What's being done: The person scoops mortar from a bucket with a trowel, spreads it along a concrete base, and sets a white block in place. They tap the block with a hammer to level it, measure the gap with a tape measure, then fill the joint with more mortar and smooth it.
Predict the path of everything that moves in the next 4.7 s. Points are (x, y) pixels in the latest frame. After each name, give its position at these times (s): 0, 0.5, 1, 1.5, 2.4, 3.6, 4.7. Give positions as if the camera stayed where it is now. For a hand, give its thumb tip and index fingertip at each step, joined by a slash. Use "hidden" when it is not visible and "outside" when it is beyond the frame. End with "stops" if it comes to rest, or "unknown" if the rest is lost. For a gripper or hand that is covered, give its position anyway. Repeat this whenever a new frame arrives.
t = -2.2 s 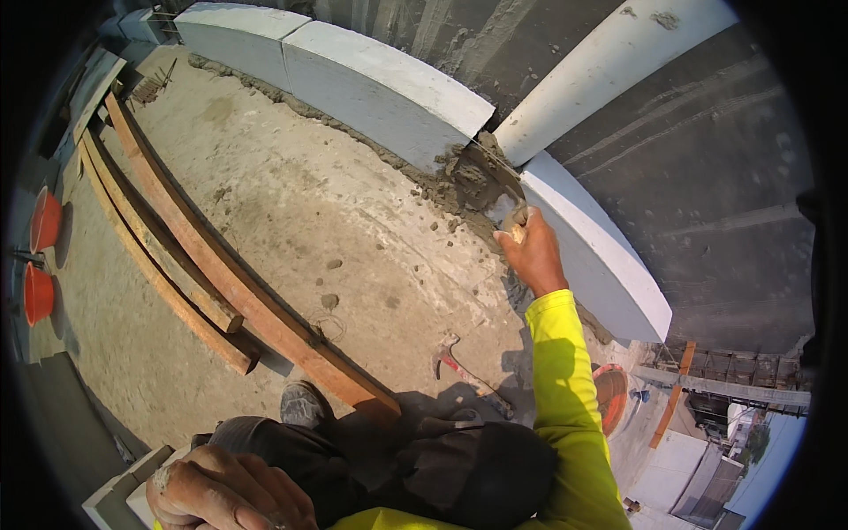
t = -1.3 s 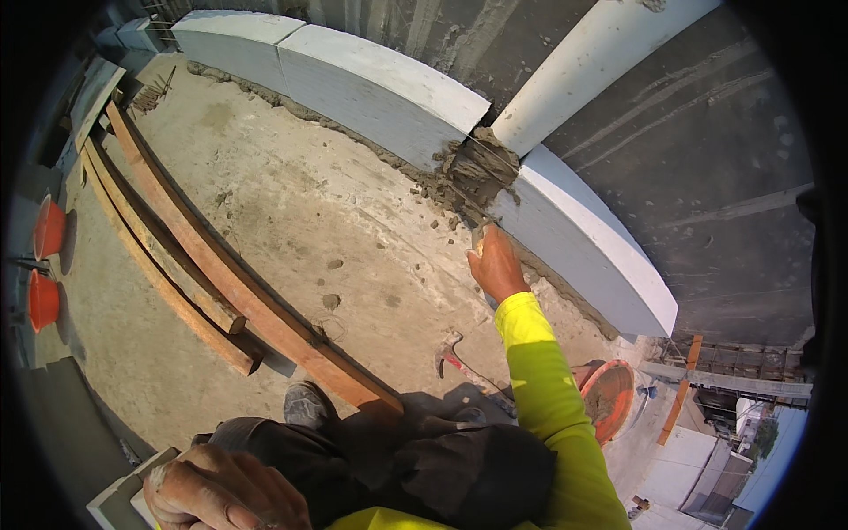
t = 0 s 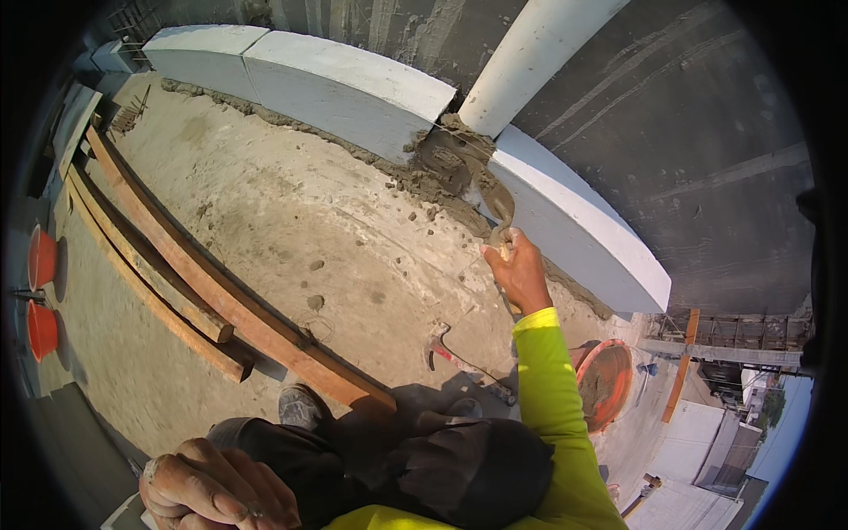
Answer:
wooden-handled masonry trowel: (501, 208) (482, 197) (526, 197) (467, 192) (459, 214) (449, 190) (549, 226)
left hand: outside/(228, 509) (188, 524)/(204, 502) (175, 504)/(196, 487) (168, 499)/(195, 500) (178, 507)/(211, 491) (156, 508)/(188, 495) (163, 498)/(185, 475)
right hand: (489, 249)/(506, 239) (475, 240)/(493, 218) (513, 242)/(526, 234) (467, 229)/(479, 207) (455, 249)/(469, 230) (452, 228)/(464, 206) (541, 278)/(549, 270)

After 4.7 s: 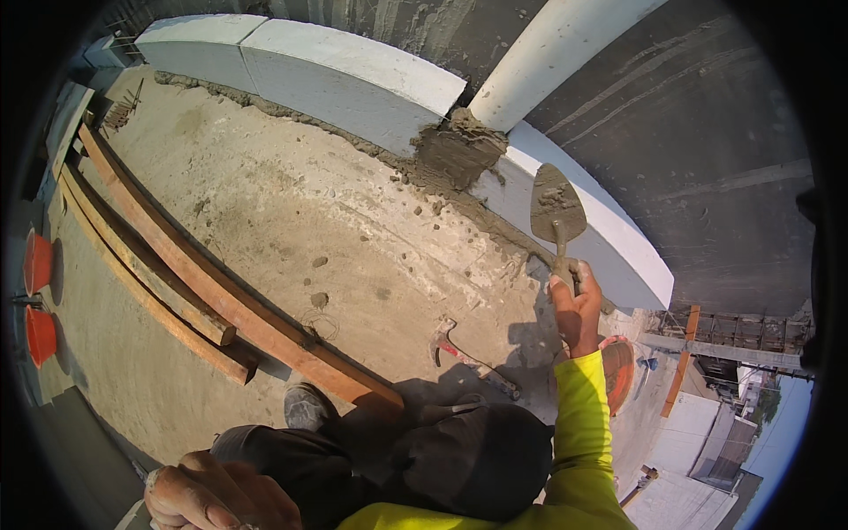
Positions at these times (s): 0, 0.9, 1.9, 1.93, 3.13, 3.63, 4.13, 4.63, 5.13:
wooden-handled masonry trowel: (559, 225) (588, 375) (584, 340) (566, 339) (599, 345) (585, 388) (593, 405) (514, 348) (458, 219)
left hand: outside/(217, 518) (347, 511)/(338, 470) (287, 512)/(301, 477) (279, 517)/(295, 484) (223, 518)/(252, 491) (312, 509)/(319, 475) (256, 456)/(280, 431) outside/(268, 497) outside/(250, 525)
right hand: (551, 278)/(558, 269) (582, 388)/(583, 390) (594, 387)/(605, 370) (584, 382)/(595, 364) (587, 380)/(599, 364) (593, 409)/(596, 408) (594, 431)/(597, 423) (555, 382)/(563, 359) (489, 239)/(480, 228)

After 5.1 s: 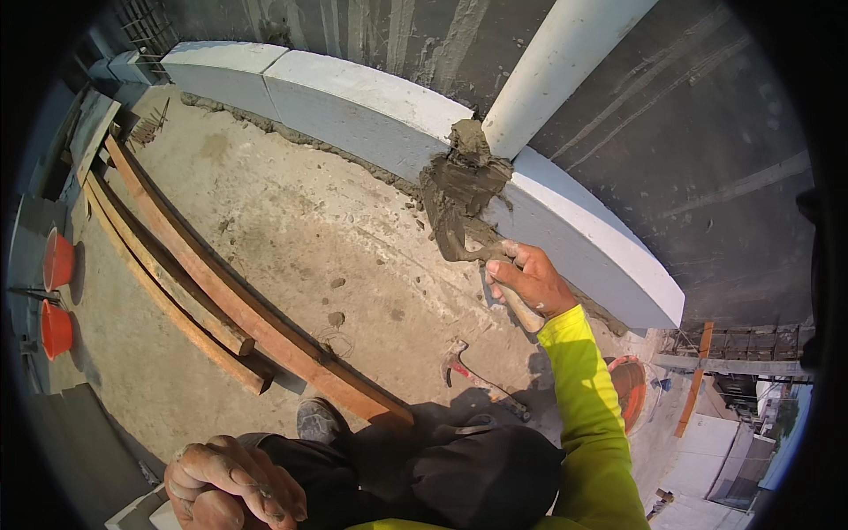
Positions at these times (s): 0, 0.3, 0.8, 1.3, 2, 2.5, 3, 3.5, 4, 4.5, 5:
wooden-handled masonry trowel: (466, 242) (499, 202) (509, 206) (504, 194) (460, 175) (456, 150) (453, 174) (507, 212) (513, 211) (494, 193) (527, 185)
left hand: (221, 512)/(247, 496) (201, 490)/(240, 477) (194, 498)/(226, 478) (159, 472)/(176, 463) (156, 481)/(183, 467) (135, 483)/(158, 470) (147, 479)/(174, 467) (177, 502)/(207, 485) (203, 505)/(236, 485) (191, 467)/(218, 453) (198, 475)/(224, 475)
right hand: (495, 261)/(488, 251) (497, 242)/(509, 228) (498, 257)/(519, 239) (480, 243)/(500, 221) (427, 228)/(458, 199) (425, 157)/(446, 148) (420, 201)/(431, 194) (490, 248)/(503, 237) (502, 250)/(515, 240) (493, 241)/(508, 226) (526, 230)/(537, 221)

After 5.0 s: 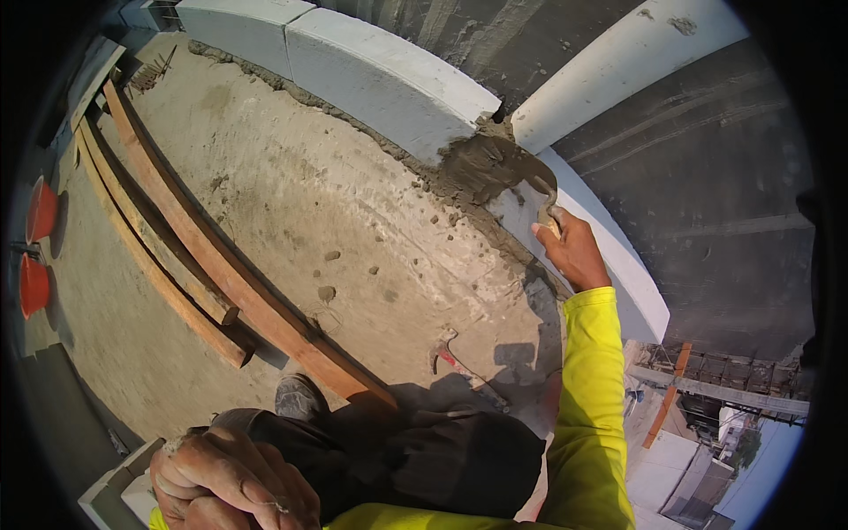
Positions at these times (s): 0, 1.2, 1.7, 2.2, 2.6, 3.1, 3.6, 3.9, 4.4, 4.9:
wooden-handled masonry trowel: (543, 184) (538, 204) (503, 231) (517, 209) (536, 185) (504, 190) (520, 177) (517, 194) (471, 194) (501, 185)
left hand: (200, 489)/(228, 484) (185, 489)/(231, 502) (188, 488)/(232, 497) (184, 483)/(227, 491) (179, 485)/(224, 495) (183, 522)/(244, 524) outside/(240, 518) (187, 489)/(227, 493) (186, 483)/(219, 491) (180, 482)/(222, 488)
right hand: (537, 228)/(547, 221) (528, 248)/(543, 237) (505, 266)/(517, 247) (509, 252)/(523, 234) (518, 235)/(534, 221) (497, 235)/(511, 220) (520, 219)/(533, 211) (504, 238)/(513, 238) (469, 223)/(479, 221) (529, 231)/(513, 223)

